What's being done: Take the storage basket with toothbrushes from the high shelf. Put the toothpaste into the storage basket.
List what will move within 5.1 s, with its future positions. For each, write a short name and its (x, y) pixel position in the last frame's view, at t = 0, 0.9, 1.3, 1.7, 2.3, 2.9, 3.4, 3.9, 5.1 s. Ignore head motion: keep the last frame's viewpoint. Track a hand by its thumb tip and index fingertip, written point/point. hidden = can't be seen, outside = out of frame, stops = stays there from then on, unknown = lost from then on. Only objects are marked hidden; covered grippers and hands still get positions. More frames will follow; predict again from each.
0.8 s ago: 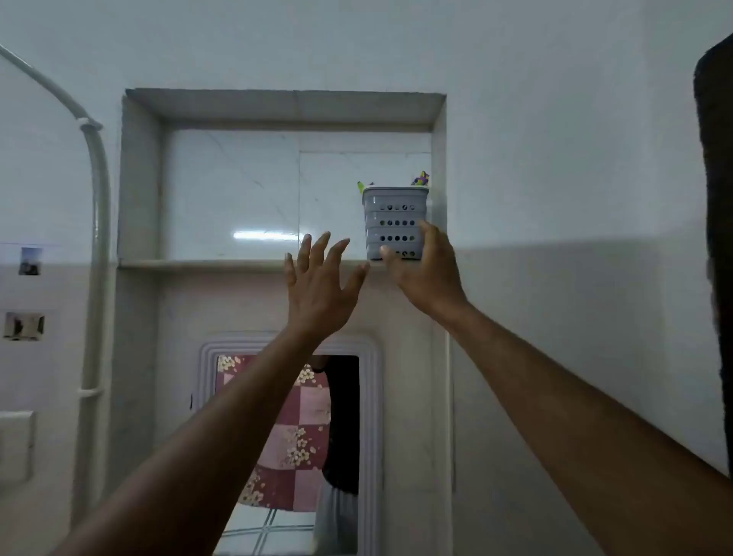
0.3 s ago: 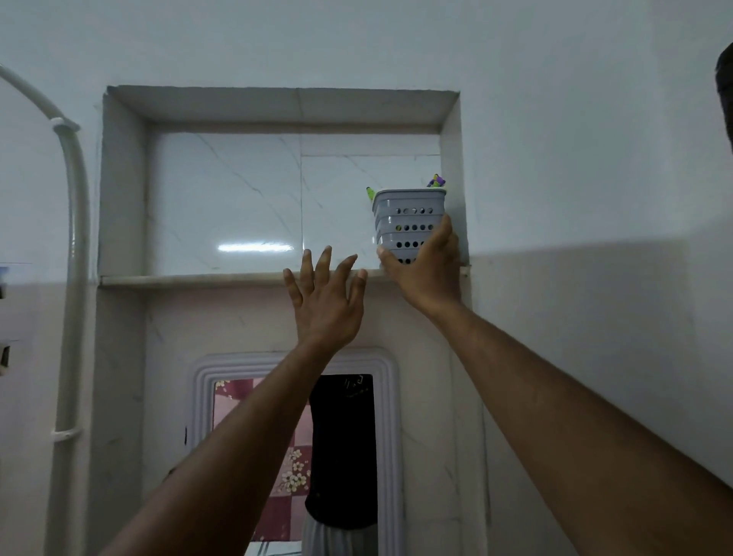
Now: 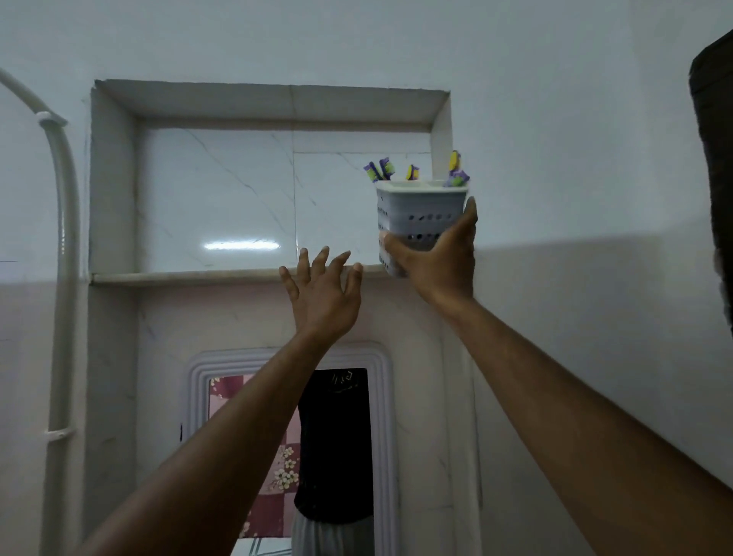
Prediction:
gray toothbrush basket: (421, 222) outside outside outside outside outside outside outside outside
left hand: (355, 265)/(347, 250) outside outside outside outside outside outside outside outside
right hand: (384, 235)/(467, 198) outside/(464, 540) outside outside outside outside outside outside outside

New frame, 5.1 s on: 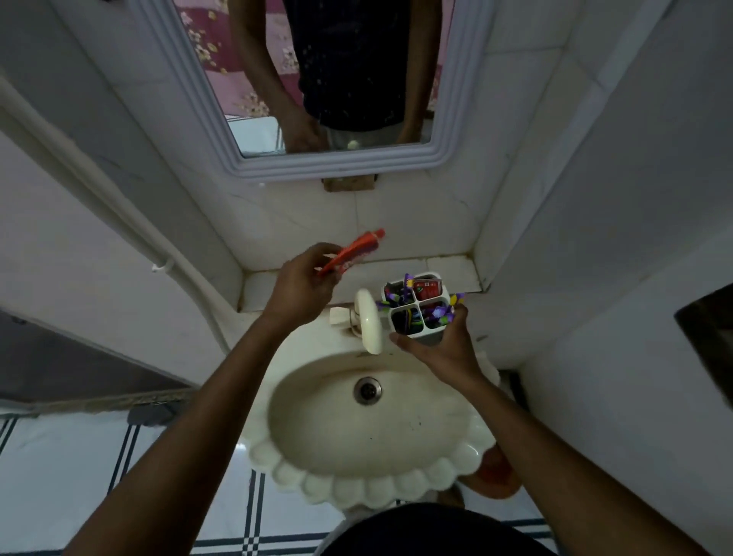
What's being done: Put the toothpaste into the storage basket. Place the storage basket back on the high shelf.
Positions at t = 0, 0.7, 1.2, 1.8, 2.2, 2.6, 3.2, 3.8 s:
gray toothbrush basket: (419, 308) (427, 312) (430, 312) (470, 267) (596, 87) hidden hidden hidden
red toothpaste tube with white cap: (427, 288) (440, 297) (439, 295) (491, 223) outside hidden hidden hidden
red toothpaste tube with red cap: (353, 251) (415, 315) (416, 324) (452, 241) outside hidden hidden hidden
left hand: (336, 274)/(339, 255) (405, 290)/(410, 284) (403, 304)/(404, 306) (394, 250)/(380, 231) (447, 46)/(416, 11) unknown
right hand: (391, 339)/(437, 303) (394, 349)/(456, 304) (397, 345)/(454, 299) (435, 277)/(494, 233) (550, 49)/outside unknown

